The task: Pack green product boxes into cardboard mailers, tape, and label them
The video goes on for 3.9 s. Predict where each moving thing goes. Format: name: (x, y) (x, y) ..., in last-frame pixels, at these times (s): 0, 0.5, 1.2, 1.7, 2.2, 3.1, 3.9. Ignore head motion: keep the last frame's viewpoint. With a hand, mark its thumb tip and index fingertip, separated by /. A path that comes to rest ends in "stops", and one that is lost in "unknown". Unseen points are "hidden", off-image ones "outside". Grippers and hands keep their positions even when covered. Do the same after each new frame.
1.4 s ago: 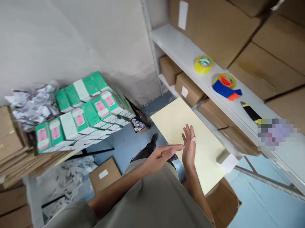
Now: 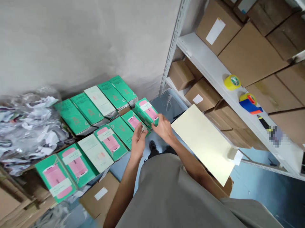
green product box with pink picture: (147, 112) (212, 134) (251, 149) (248, 147) (248, 139) (246, 132) (243, 130)
left hand: (147, 128)/(143, 121) (198, 118)/(193, 109) (230, 131)/(220, 130) (218, 133)/(213, 137) (225, 142)/(217, 137) (227, 142)/(218, 131) (222, 141)/(215, 130)
right hand: (154, 123)/(156, 117) (204, 146)/(199, 142) (247, 159)/(237, 152) (253, 147)/(243, 141) (247, 134)/(240, 128) (238, 128)/(240, 127) (238, 128)/(239, 126)

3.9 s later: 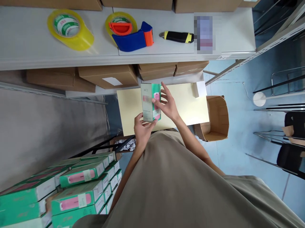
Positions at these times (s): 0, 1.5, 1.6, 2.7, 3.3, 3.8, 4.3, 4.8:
green product box with pink picture: (151, 102) (155, 107) (151, 104) (146, 106) (128, 104) stops
left hand: (158, 120)/(145, 114) (146, 117)/(149, 115) (143, 111)/(146, 108) (140, 123)/(130, 116) (119, 118)/(120, 118) (122, 119)/(121, 121) (101, 169)/(100, 172) outside
right hand: (151, 98)/(159, 81) (159, 97)/(155, 89) (157, 111)/(151, 105) (163, 96)/(160, 97) (125, 97)/(128, 93) (123, 98)/(125, 91) (106, 152)/(105, 144) outside

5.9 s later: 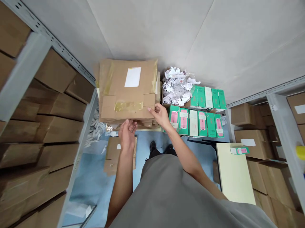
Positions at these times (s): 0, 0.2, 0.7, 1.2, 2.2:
brown cardboard mailer box: (129, 90) (138, 79) (264, 115) outside (289, 192)
left hand: (128, 119)/(128, 121) (123, 118)/(124, 118) (217, 128)/(206, 117) (272, 177)/(262, 165) (259, 176)/(257, 171)
right hand: (145, 108)/(152, 111) (153, 114)/(159, 115) (260, 155)/(257, 152) (286, 218)/(287, 214) (273, 207)/(262, 203)

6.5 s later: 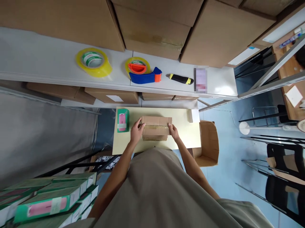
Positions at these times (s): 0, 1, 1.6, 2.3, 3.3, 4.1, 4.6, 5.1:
blue and orange tape dispenser: (142, 72) (146, 72) (157, 87) (168, 127) (165, 134) (160, 123) (157, 125) (157, 126)
left hand: (145, 123)/(141, 118) (147, 81)/(144, 71) (157, 104)/(152, 96) (162, 139)/(161, 125) (150, 138)/(150, 139) (139, 122)/(137, 124) (140, 125)/(138, 128) unknown
right hand: (169, 123)/(167, 124) (159, 113)/(160, 106) (159, 109)/(155, 103) (165, 141)/(167, 133) (166, 147)/(169, 141) (156, 129)/(165, 127) (155, 132)/(163, 129) (155, 131)/(161, 128)

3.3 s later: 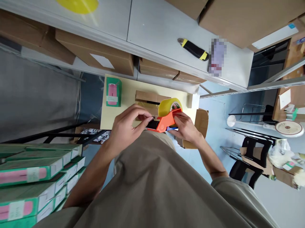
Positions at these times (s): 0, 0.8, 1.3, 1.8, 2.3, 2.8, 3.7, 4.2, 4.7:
brown cardboard mailer box: (149, 101) (149, 101) (149, 101) (149, 101) (149, 101) (149, 101) (149, 101) (149, 101) (151, 109)
blue and orange tape dispenser: (165, 117) (159, 103) (155, 105) (155, 106) (161, 108) (195, 115) (180, 114) (179, 114) (181, 118)
left hand: (150, 118)/(149, 119) (133, 98)/(130, 100) (134, 102)/(131, 105) unknown
right hand: (165, 130)/(168, 124) (155, 109)/(165, 109) (152, 112)/(162, 110) (152, 111)/(159, 109) (156, 114)/(161, 114) (192, 120)/(198, 121) (175, 115)/(177, 116) (176, 117)/(178, 116) (164, 109)/(168, 108)

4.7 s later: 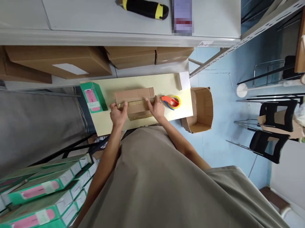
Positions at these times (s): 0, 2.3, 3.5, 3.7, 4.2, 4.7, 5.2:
brown cardboard mailer box: (135, 103) (137, 102) (98, 193) outside outside outside outside
left hand: (126, 103)/(119, 103) (132, 116)/(134, 110) outside/(69, 225) outside outside outside outside
right hand: (148, 99)/(155, 97) (148, 106)/(150, 91) (119, 181)/(122, 154) outside outside outside outside

